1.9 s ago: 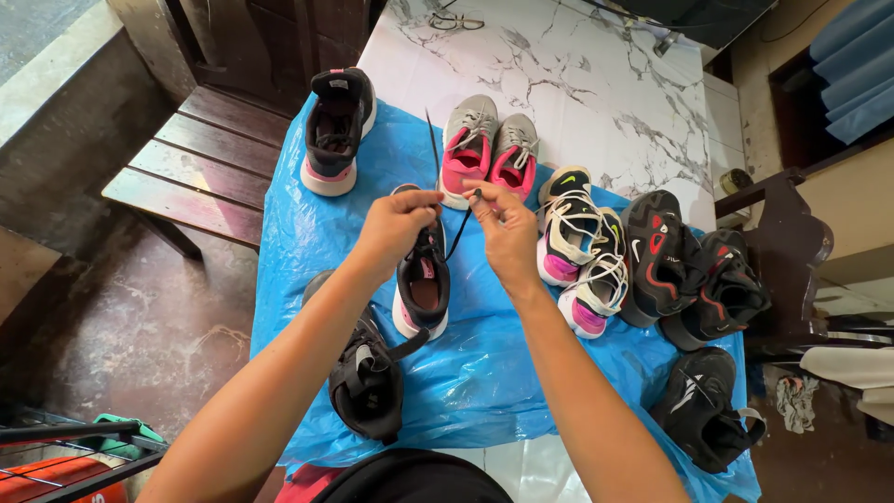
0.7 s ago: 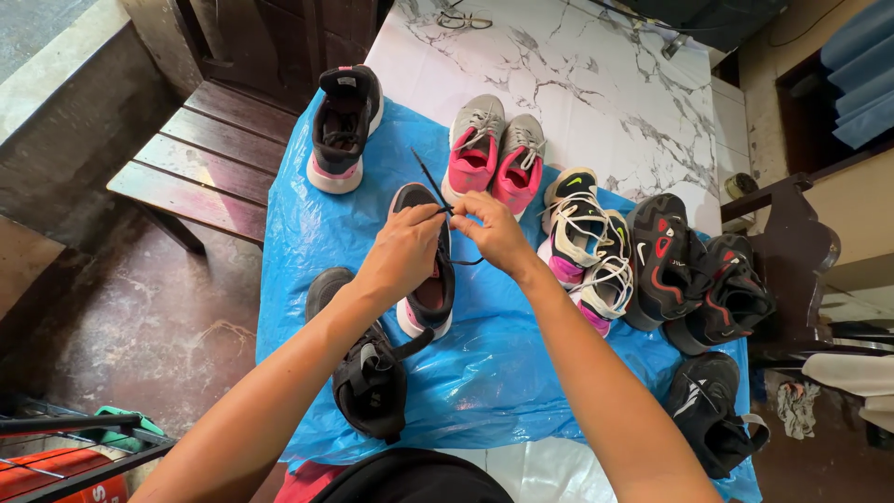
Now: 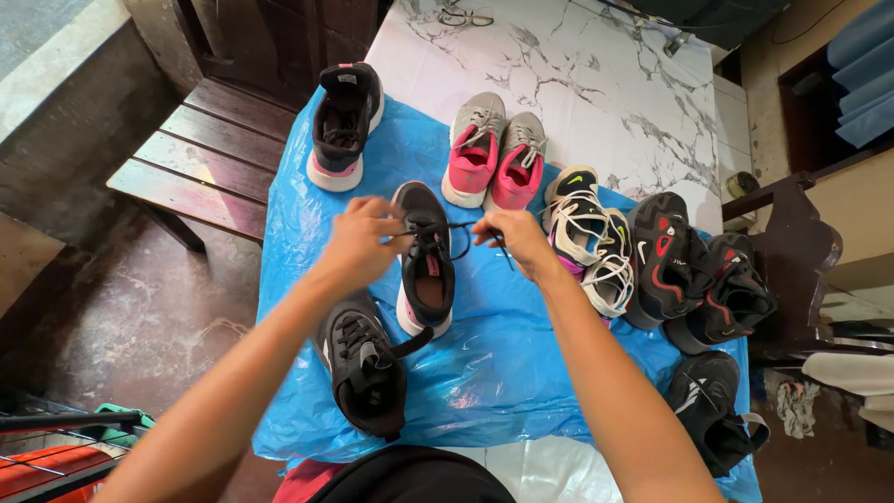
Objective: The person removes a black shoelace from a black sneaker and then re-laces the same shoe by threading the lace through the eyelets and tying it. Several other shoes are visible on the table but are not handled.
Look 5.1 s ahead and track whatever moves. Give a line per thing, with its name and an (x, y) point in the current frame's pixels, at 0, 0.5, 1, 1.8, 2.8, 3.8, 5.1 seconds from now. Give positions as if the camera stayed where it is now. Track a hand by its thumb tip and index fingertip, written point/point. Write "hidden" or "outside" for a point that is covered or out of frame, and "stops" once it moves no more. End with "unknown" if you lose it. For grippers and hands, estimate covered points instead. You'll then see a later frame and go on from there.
black shoelace: (440, 231) (430, 256) (426, 260) (445, 253) (444, 255) (442, 240) (429, 246)
left hand: (405, 248)/(401, 241) (390, 272)/(379, 257) (388, 280)/(381, 281) (430, 235)/(437, 233) (425, 224)/(424, 224) (436, 231)/(438, 239) (430, 253)/(422, 253)
right hand: (490, 219)/(478, 232) (469, 259)/(471, 246) (466, 267)/(468, 264) (467, 258)/(468, 253) (475, 259)/(473, 256) (461, 209)/(461, 205) (435, 251)/(430, 249)

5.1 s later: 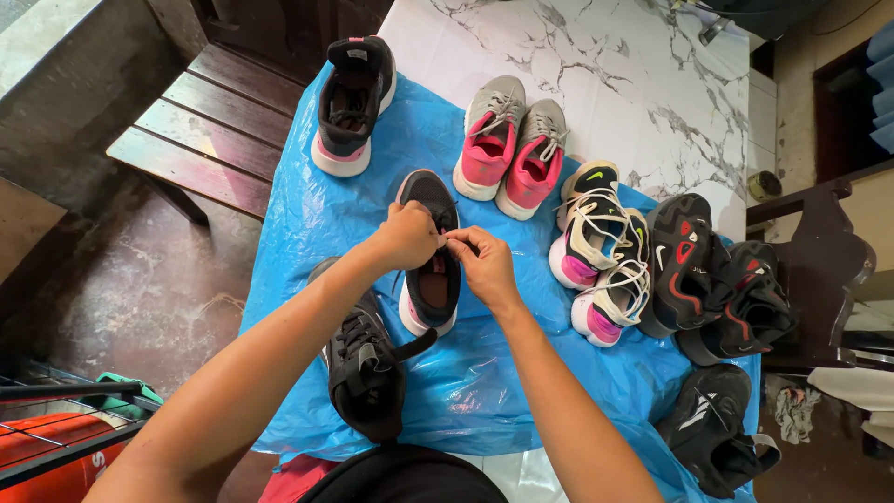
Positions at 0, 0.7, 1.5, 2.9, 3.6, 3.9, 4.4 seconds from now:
left hand: (444, 242)/(435, 241) (436, 253)/(440, 249) (434, 246)/(439, 241) (419, 274)/(407, 253) (415, 272)/(406, 270) (416, 251)/(398, 263) (422, 243)/(414, 245)
right hand: (450, 242)/(444, 239) (452, 244)/(446, 240) (453, 241)/(447, 241) (501, 246)/(495, 249) (475, 245)/(476, 251) (474, 246)/(475, 257) (453, 270)/(465, 260)

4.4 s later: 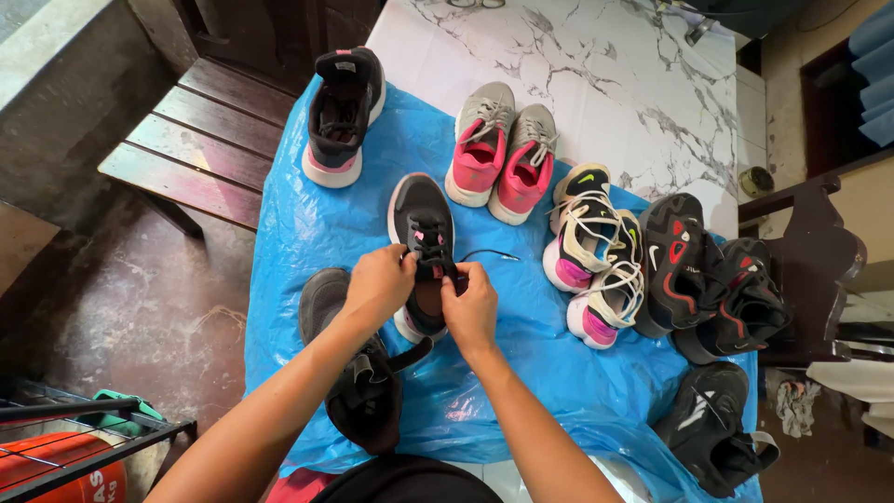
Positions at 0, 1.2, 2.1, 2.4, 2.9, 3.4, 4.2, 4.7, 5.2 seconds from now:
black shoelace: (436, 257) (438, 253) (436, 239) stops
black sneaker with white and pink sole: (423, 257) (433, 239) (428, 251) stops
left hand: (412, 252)/(405, 255) (412, 246)/(412, 244) (419, 241)/(420, 234) (420, 239)/(420, 235) (416, 241)/(418, 234) (418, 239)/(417, 231) (416, 241)/(419, 232) (416, 246)/(408, 233) (421, 251)/(410, 236)
right hand: (445, 279)/(456, 268) (451, 274)/(458, 263) (453, 234)/(452, 229) (455, 244)/(453, 236) (451, 249)/(447, 239) (450, 249)/(447, 240) (426, 260)/(448, 237) (462, 237)/(450, 237) (454, 242)/(454, 239)

